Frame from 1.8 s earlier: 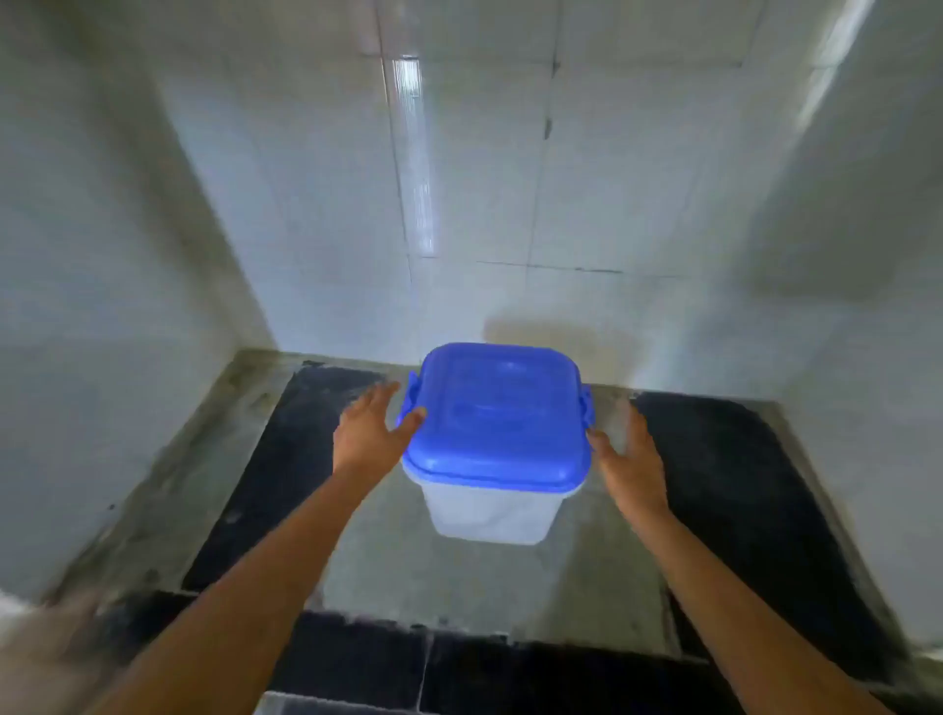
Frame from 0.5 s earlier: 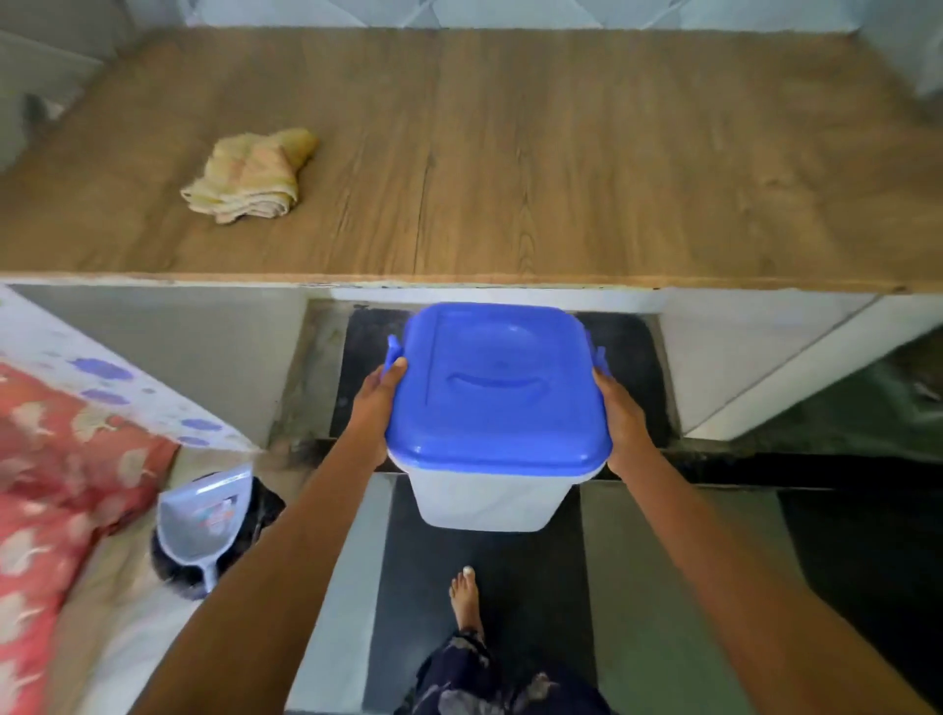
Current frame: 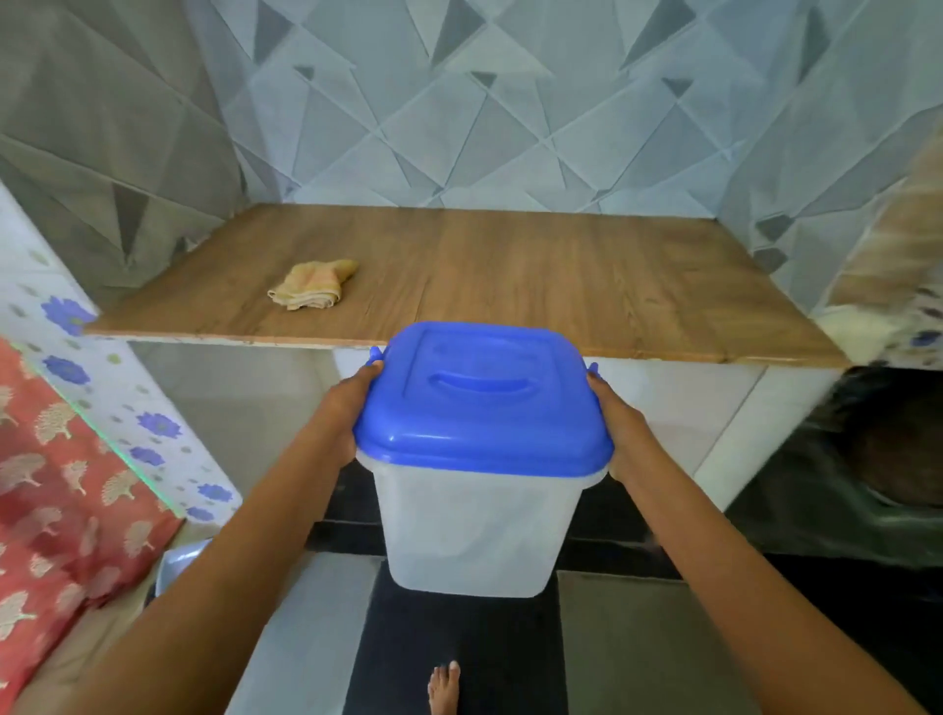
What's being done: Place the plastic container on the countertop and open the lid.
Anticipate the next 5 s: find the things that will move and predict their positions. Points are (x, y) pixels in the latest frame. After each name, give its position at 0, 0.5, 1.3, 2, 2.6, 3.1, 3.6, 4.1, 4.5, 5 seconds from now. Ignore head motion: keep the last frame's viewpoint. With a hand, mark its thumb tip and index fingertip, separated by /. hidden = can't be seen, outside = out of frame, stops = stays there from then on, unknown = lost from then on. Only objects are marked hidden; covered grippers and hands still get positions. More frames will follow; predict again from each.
translucent plastic container: (476, 509) (555, 264) (567, 219) (566, 209) stops
blue plastic lid: (483, 395) (567, 154) (573, 146) (568, 152) (568, 152) (568, 152) (576, 94) outside (739, 182) (697, 242)
left hand: (386, 361)/(398, 363) (465, 128)/(476, 137) (506, 128)/(515, 131) (495, 128)/(494, 155) (471, 164)/(481, 162) (479, 127)/(484, 155) (517, 59)/(512, 74) (735, 7)/outside (725, 227)/(740, 211) (677, 293)/(685, 295)
right hand: (582, 365)/(570, 379) (670, 117)/(652, 141) (641, 126)/(636, 149) (647, 132)/(645, 158) unknown

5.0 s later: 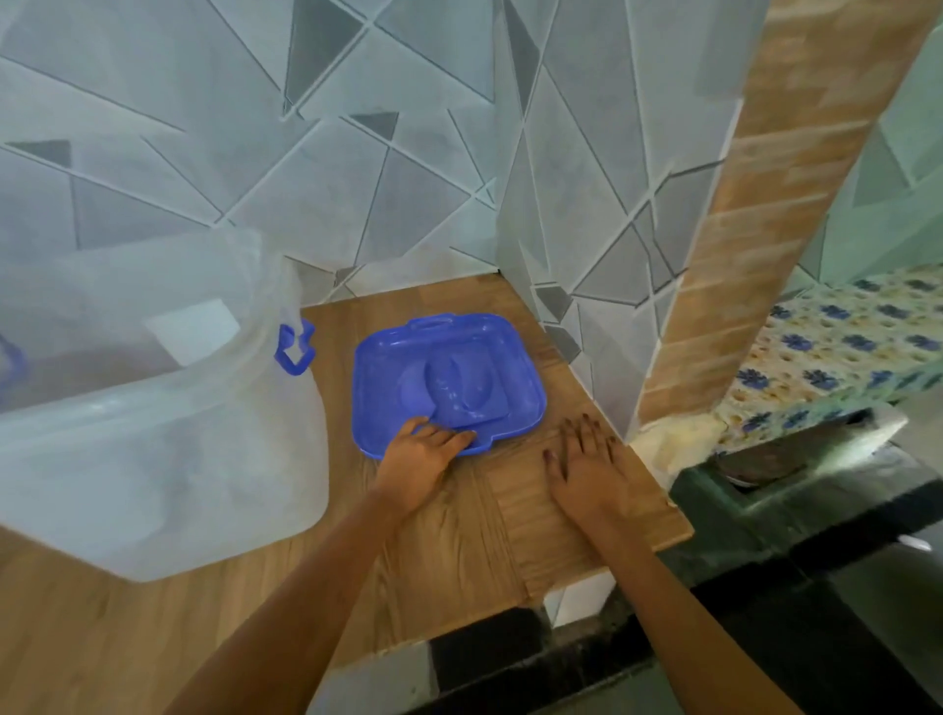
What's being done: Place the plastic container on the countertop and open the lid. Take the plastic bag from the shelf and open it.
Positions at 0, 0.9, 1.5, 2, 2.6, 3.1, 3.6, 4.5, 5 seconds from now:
blue plastic lid: (446, 383) (406, 419) hidden hidden hidden hidden hidden hidden hidden
left hand: (446, 460)/(463, 447) (229, 99)/(192, 11) unknown
right hand: (552, 447)/(569, 413) (407, 87)/(450, 19) unknown

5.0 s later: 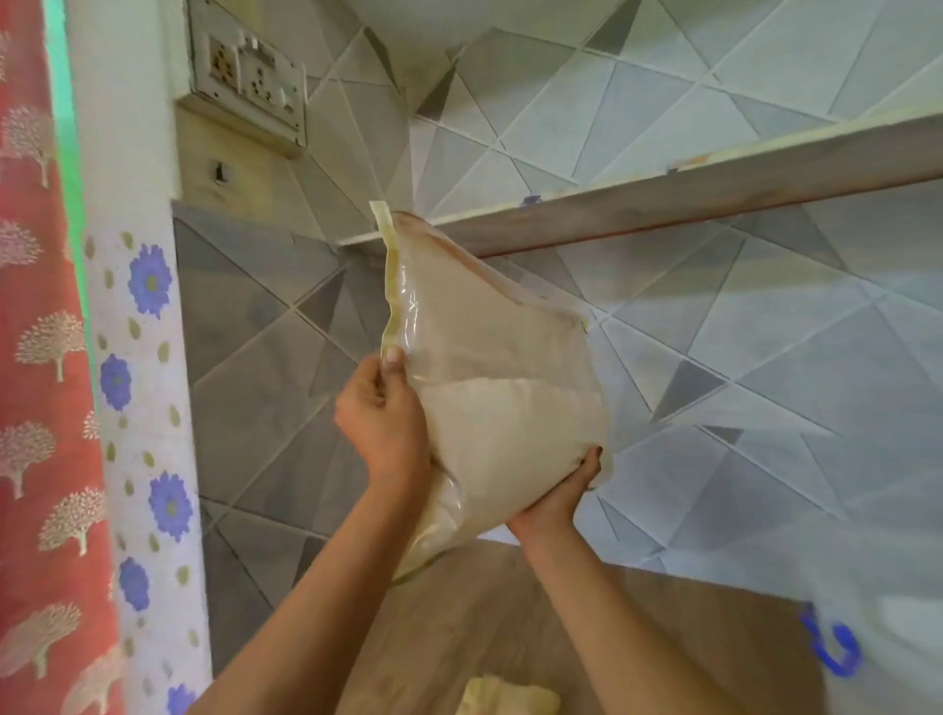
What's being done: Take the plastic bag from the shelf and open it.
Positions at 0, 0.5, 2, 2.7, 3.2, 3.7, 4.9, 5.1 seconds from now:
clear plastic zipper bag: (489, 395) (623, 581) (671, 707) (669, 708) (666, 672) (672, 673) outside outside
left hand: (388, 349)/(413, 385) (568, 539)/(565, 587) (659, 615)/(620, 605) (623, 504)/(608, 527) (672, 493)/(650, 503) (645, 509)/(632, 510) (616, 521)/(597, 536) (653, 549)/(622, 574)
right hand: (592, 444)/(541, 418) (709, 635)/(663, 601) (684, 536)/(696, 535) (686, 502)/(684, 513) (666, 520)/(661, 525) (655, 532)/(649, 541) (679, 634)/(671, 660) (661, 633)/(686, 659)

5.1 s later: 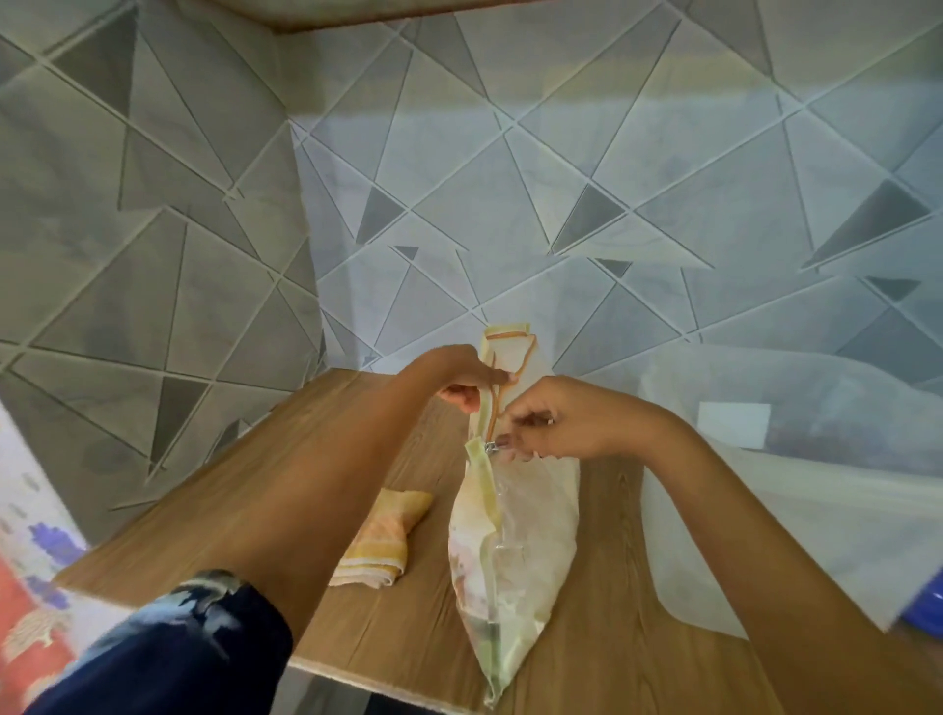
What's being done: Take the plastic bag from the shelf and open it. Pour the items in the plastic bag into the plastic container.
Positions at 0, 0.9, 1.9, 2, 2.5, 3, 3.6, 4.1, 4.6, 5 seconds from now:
clear plastic zipper bag: (513, 513) (521, 495) (484, 241) (500, 209) (595, 167) (576, 186) (558, 168) (602, 173) (629, 174) (661, 209)
left hand: (514, 370)/(479, 394) (493, 428)/(478, 446) (381, 3)/(382, 18) outside outside outside (364, 78)/(372, 119) (371, 162)/(371, 156) (424, 18)/(427, 22) outside
right hand: (490, 443)/(506, 463) (512, 338)/(536, 348) (653, 146)/(660, 164) (686, 112)/(692, 132) (890, 41)/(907, 51) outside outside outside outside outside/(891, 6)

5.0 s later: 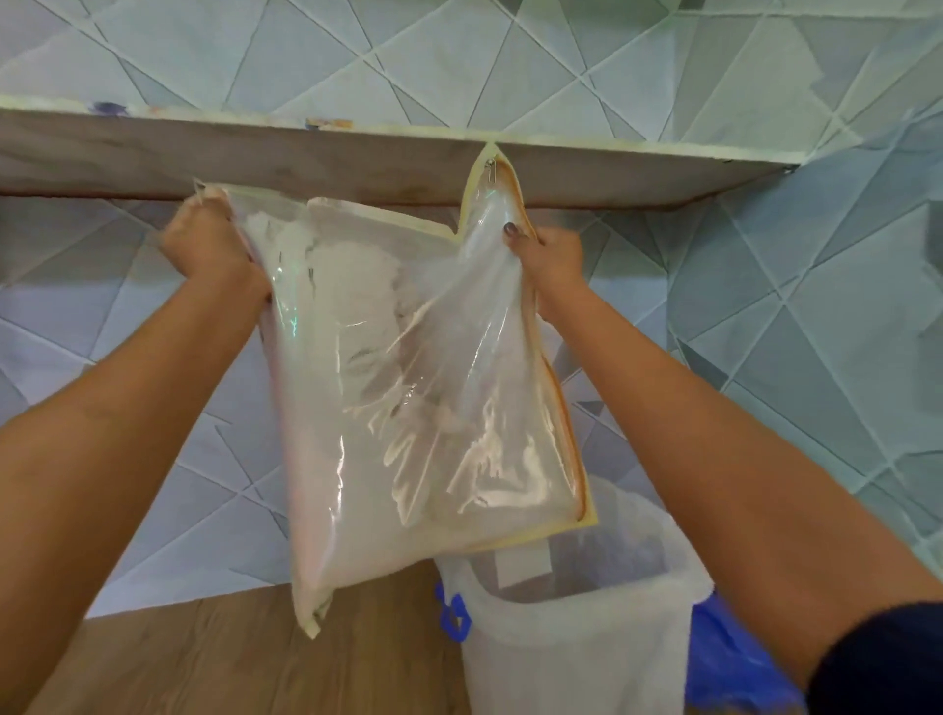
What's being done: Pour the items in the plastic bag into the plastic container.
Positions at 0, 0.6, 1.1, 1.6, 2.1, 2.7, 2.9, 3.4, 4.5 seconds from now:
clear plastic zipper bag: (413, 383) (462, 412) (475, 432) (486, 438) (497, 440) (514, 465) (499, 460) (505, 467) (604, 440)
left hand: (224, 200)/(218, 199) (329, 215)/(339, 224) (381, 236)/(383, 244) (414, 247)/(424, 257) (463, 246)/(465, 260) (524, 274)/(531, 281) (491, 320)/(493, 323) (315, 613)/(332, 583) (411, 362)/(414, 359)
right hand: (502, 230)/(522, 253) (570, 317)/(572, 333) (590, 368)/(589, 380) (602, 403)/(604, 411) (619, 431)/(617, 438) (535, 299)/(538, 309) (529, 304)/(527, 312) (534, 312)/(533, 320) (704, 318)/(710, 338)

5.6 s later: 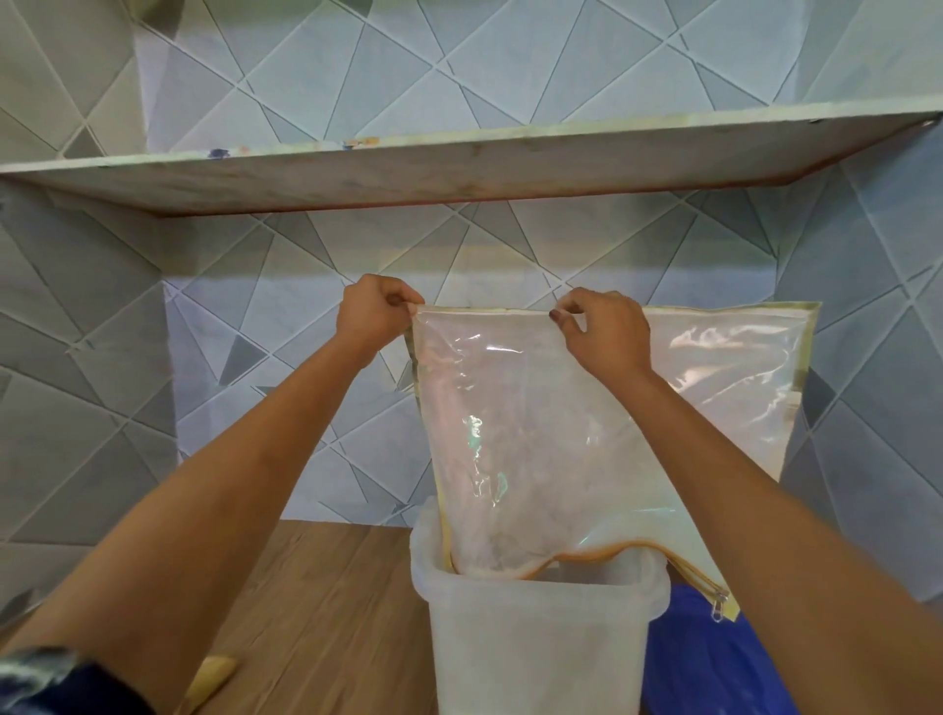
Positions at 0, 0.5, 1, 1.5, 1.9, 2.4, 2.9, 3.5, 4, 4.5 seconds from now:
clear plastic zipper bag: (589, 435) (599, 439) (607, 435) (605, 437) (609, 440) (603, 439) (602, 437) (596, 431) (586, 405) (546, 383)
left hand: (410, 311)/(422, 305) (443, 319)/(449, 249) (438, 308)/(414, 247) (434, 307)/(418, 238) (489, 351)/(487, 328) (461, 328)/(473, 314) (494, 297)/(492, 246) (504, 314)/(496, 278) (527, 271)/(525, 271) (495, 238)/(496, 236)
right hand: (557, 304)/(560, 297) (568, 302)/(563, 304) (579, 294)/(571, 296) (585, 296)/(576, 295) (574, 302)/(565, 302) (581, 300)/(573, 302) (580, 302)/(577, 302) (574, 289)/(569, 292) (625, 335)/(684, 307) (685, 463)/(686, 481)

